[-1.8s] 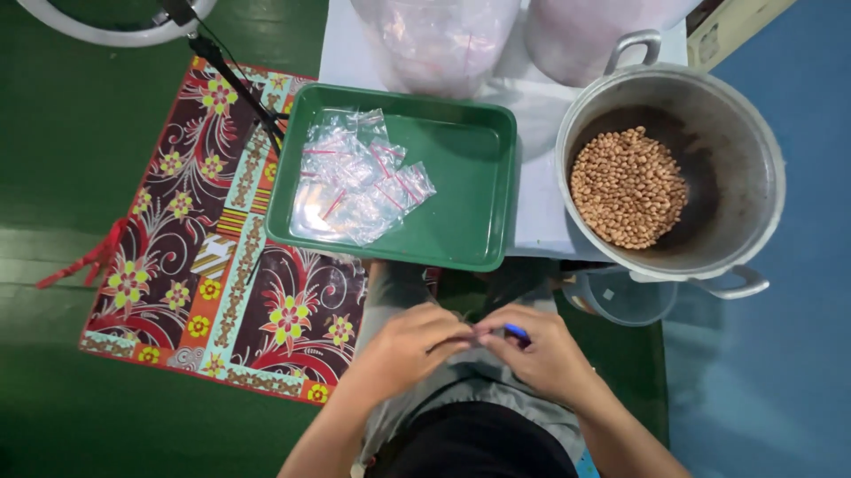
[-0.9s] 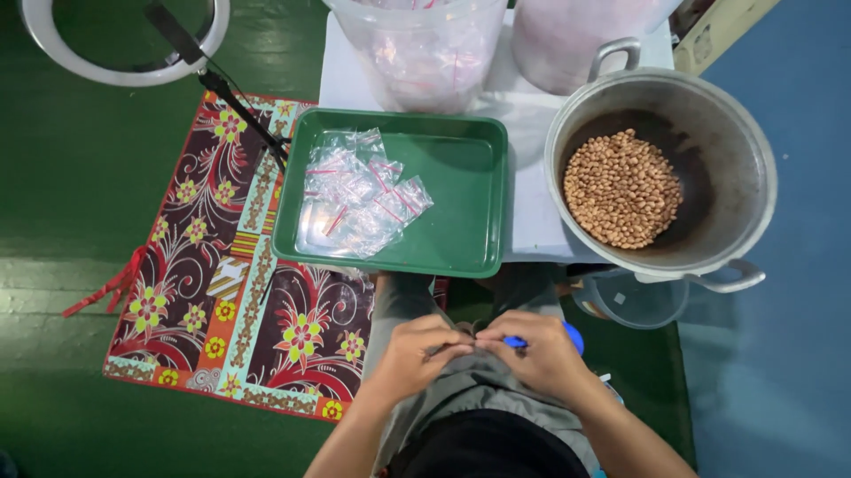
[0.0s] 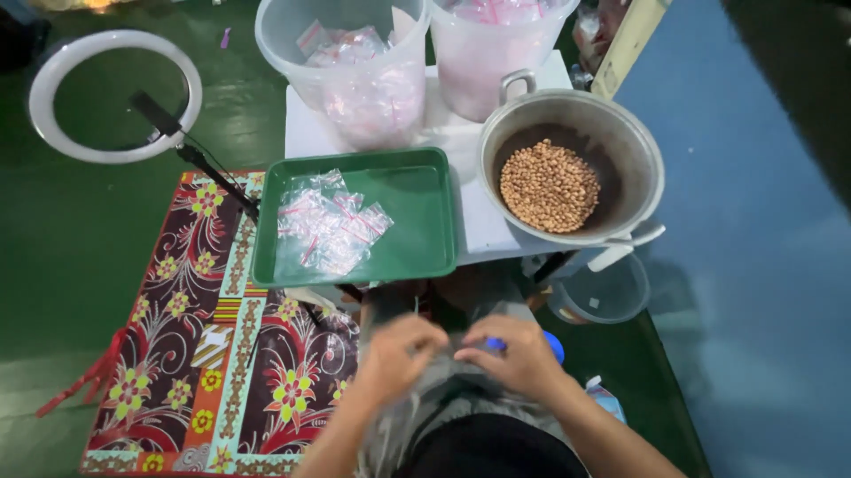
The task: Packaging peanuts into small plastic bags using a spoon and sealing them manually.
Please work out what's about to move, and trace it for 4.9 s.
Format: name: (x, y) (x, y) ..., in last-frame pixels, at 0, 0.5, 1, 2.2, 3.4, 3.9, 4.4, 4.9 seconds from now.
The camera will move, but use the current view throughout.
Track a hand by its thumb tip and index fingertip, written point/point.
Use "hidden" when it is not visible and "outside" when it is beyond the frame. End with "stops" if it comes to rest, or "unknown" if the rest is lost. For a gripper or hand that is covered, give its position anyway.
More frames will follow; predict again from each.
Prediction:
blue plastic spoon: (503, 345) (683, 394) (767, 450) (497, 375) (482, 383) (513, 363) (500, 371) (517, 345)
small clear zip bag: (449, 348) outside hidden hidden hidden hidden hidden hidden
small clear zip bag: (371, 223) (371, 223) (371, 223) (371, 223) (359, 244) (393, 265) (459, 336) (462, 341)
left hand: (436, 348)/(441, 343) outside (518, 279)/(508, 269) (373, 302)/(367, 295) (366, 274)/(374, 261) (393, 298)/(393, 287) (448, 365)/(460, 342) (456, 368)/(458, 354)
right hand: (462, 359)/(469, 346) (631, 379)/(638, 374) (722, 388)/(732, 387) (472, 392)/(466, 382) (457, 403)/(453, 388) (472, 379)/(471, 368) (466, 368)/(472, 353) (487, 353)/(488, 349)

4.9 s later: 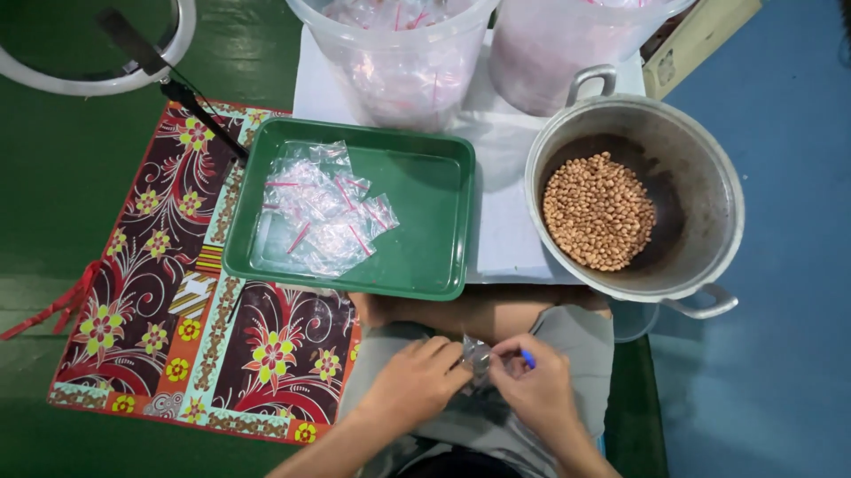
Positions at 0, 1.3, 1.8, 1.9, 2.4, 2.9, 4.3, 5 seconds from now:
blue plastic spoon: (529, 360) (611, 248) (632, 244) (634, 244) (639, 246) (629, 257) (537, 357) (528, 372)
small clear zip bag: (476, 358) (508, 273) (509, 256) (508, 257) (504, 257) (499, 256) (500, 361) (486, 371)
left hand: (461, 378)/(466, 364) (462, 291)/(459, 281) (473, 274)/(470, 266) (474, 276)/(471, 268) (477, 274)/(472, 267) (472, 268)/(464, 255) (475, 373)/(472, 361) (470, 376)/(474, 367)
right hand: (495, 363)/(497, 359) (632, 277)/(622, 259) (667, 286)/(656, 268) (670, 287)/(659, 269) (676, 289)/(666, 272) (698, 310)/(679, 286) (488, 391)/(498, 326) (491, 377)/(488, 366)

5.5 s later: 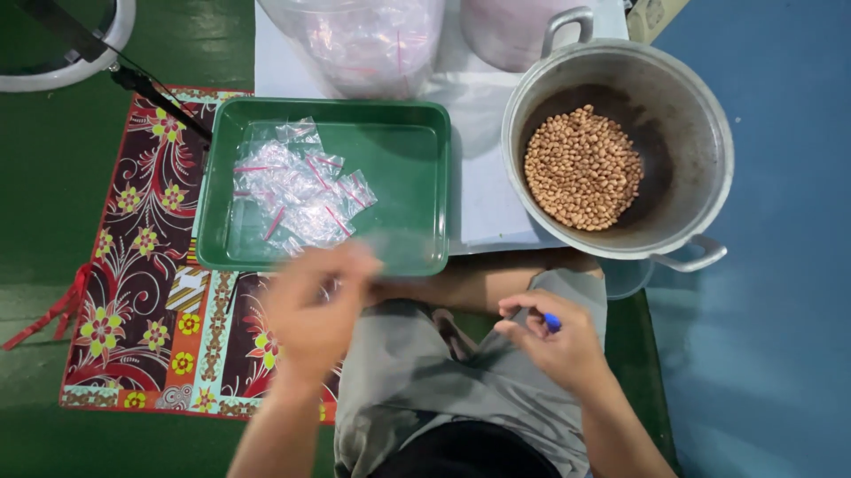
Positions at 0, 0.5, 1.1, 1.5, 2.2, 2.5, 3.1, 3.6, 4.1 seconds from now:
blue plastic spoon: (552, 323) (533, 337) (512, 351) (499, 354) (503, 357) (504, 362) (501, 360) (511, 341) (551, 367)
small clear zip bag: (392, 252) (304, 12) hidden hidden hidden hidden hidden hidden hidden
small clear zip bag: hidden hidden hidden (348, 204) (360, 192) (393, 249) (454, 315) (456, 322) (469, 356)
left hand: (364, 267)/(362, 261) (328, 6)/outside (368, 229)/(354, 208) (376, 223)/(361, 207) (342, 208)/(342, 209) (376, 269)/(379, 251) (459, 353)/(453, 349) (448, 351)/(454, 330) (447, 370)/(458, 356)
right hand: (503, 330)/(505, 310) (495, 347)/(493, 334) (484, 365)/(476, 352) (473, 370)/(465, 356) (476, 374)/(470, 358) (465, 378)/(459, 367) (465, 350)/(465, 337) (473, 341)/(480, 341) (516, 350)/(507, 351)

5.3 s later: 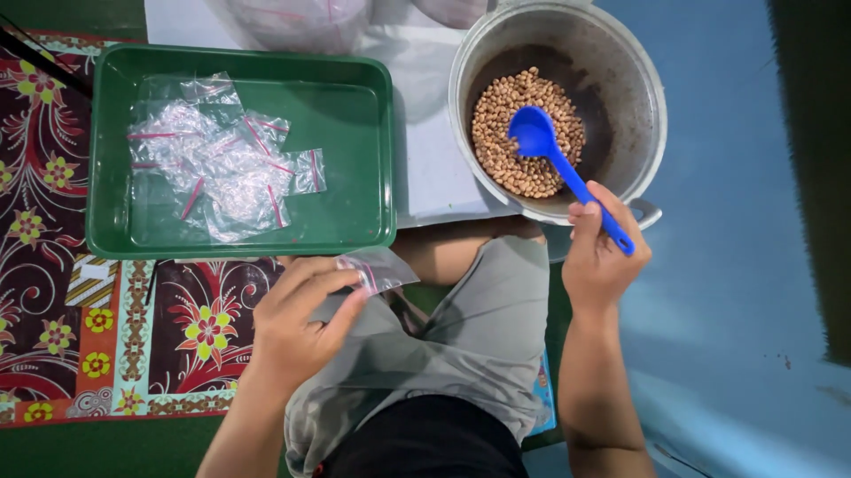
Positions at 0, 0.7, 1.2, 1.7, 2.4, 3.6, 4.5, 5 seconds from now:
blue plastic spoon: (564, 170) (477, 196) (379, 229) (453, 292) (431, 302) (370, 197) (462, 337) (465, 338)
small clear zip bag: (378, 271) (311, 206) (303, 196) (389, 307) (385, 315) hidden hidden hidden
small clear zip bag: hidden hidden hidden hidden hidden (115, 223) (159, 205) (135, 218)
left hand: (366, 281)/(360, 270) (308, 206)/(300, 200) (312, 210)/(286, 200) (379, 315)/(369, 302) (374, 309)/(374, 303) (347, 336)/(353, 323) (192, 212)/(167, 185) (173, 205)/(164, 204)
right hand: (593, 200)/(586, 189) (547, 233)/(534, 210) (418, 289)/(410, 268) (409, 319)/(408, 254) (395, 307)/(393, 303) (339, 230)/(335, 173) (401, 353)/(409, 324) (397, 359)/(406, 336)

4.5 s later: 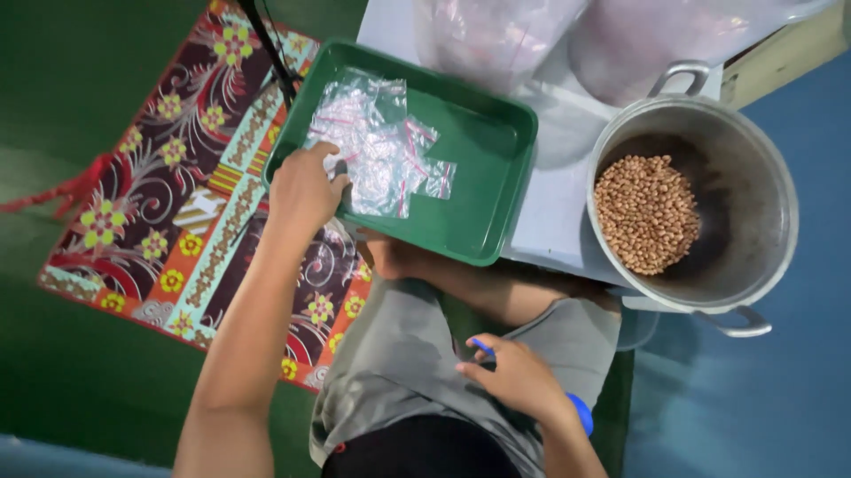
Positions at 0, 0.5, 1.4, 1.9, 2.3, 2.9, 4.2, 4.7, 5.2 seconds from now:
blue plastic spoon: (525, 378) (526, 381) (530, 341) (527, 320) (529, 344) (524, 357) (738, 256) (673, 254) (673, 260)
small clear zip bag: (332, 166) (332, 170) (499, 333) (486, 326) (492, 307) (483, 309) (506, 324) (512, 325) (517, 327)
left hand: (341, 182)/(332, 153) (344, 170)/(339, 167) (481, 333)/(490, 317) (468, 329)/(470, 324) (475, 332)/(473, 333) (479, 327)/(476, 330) (476, 349)/(481, 337) stops
right hand: (465, 370)/(476, 347) (458, 374)/(468, 357) (498, 333)/(498, 325) (479, 329)/(492, 325) (491, 326)/(487, 324) (490, 325)/(485, 321) (765, 304)/(777, 284) (688, 282)/(691, 268) (699, 289)/(697, 275)

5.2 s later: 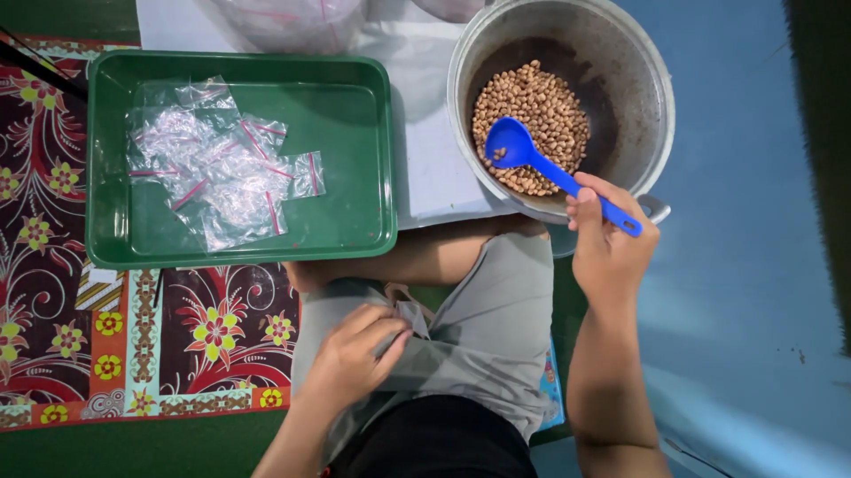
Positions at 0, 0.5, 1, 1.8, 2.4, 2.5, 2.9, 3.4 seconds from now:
blue plastic spoon: (555, 174) (573, 163) (400, 221) (445, 307) (444, 311) (441, 313) (454, 281) (625, 96)
small clear zip bag: (412, 316) (357, 253) (309, 217) (404, 317) (395, 317) (395, 320) (405, 293) hidden
left hand: (405, 335)/(405, 327) (347, 276)/(335, 260) (323, 222)/(292, 207) (395, 335)/(389, 323) (387, 324)/(388, 312) (385, 324)/(384, 314) (385, 314)/(378, 290) (377, 293)/(369, 272)
right hand: (586, 194)/(581, 180) (619, 193)/(614, 177) (439, 265)/(437, 246) (411, 332)/(400, 308) (407, 321)/(402, 310) (404, 324)/(402, 316) (424, 293)/(421, 283) (587, 41)/(624, 17)

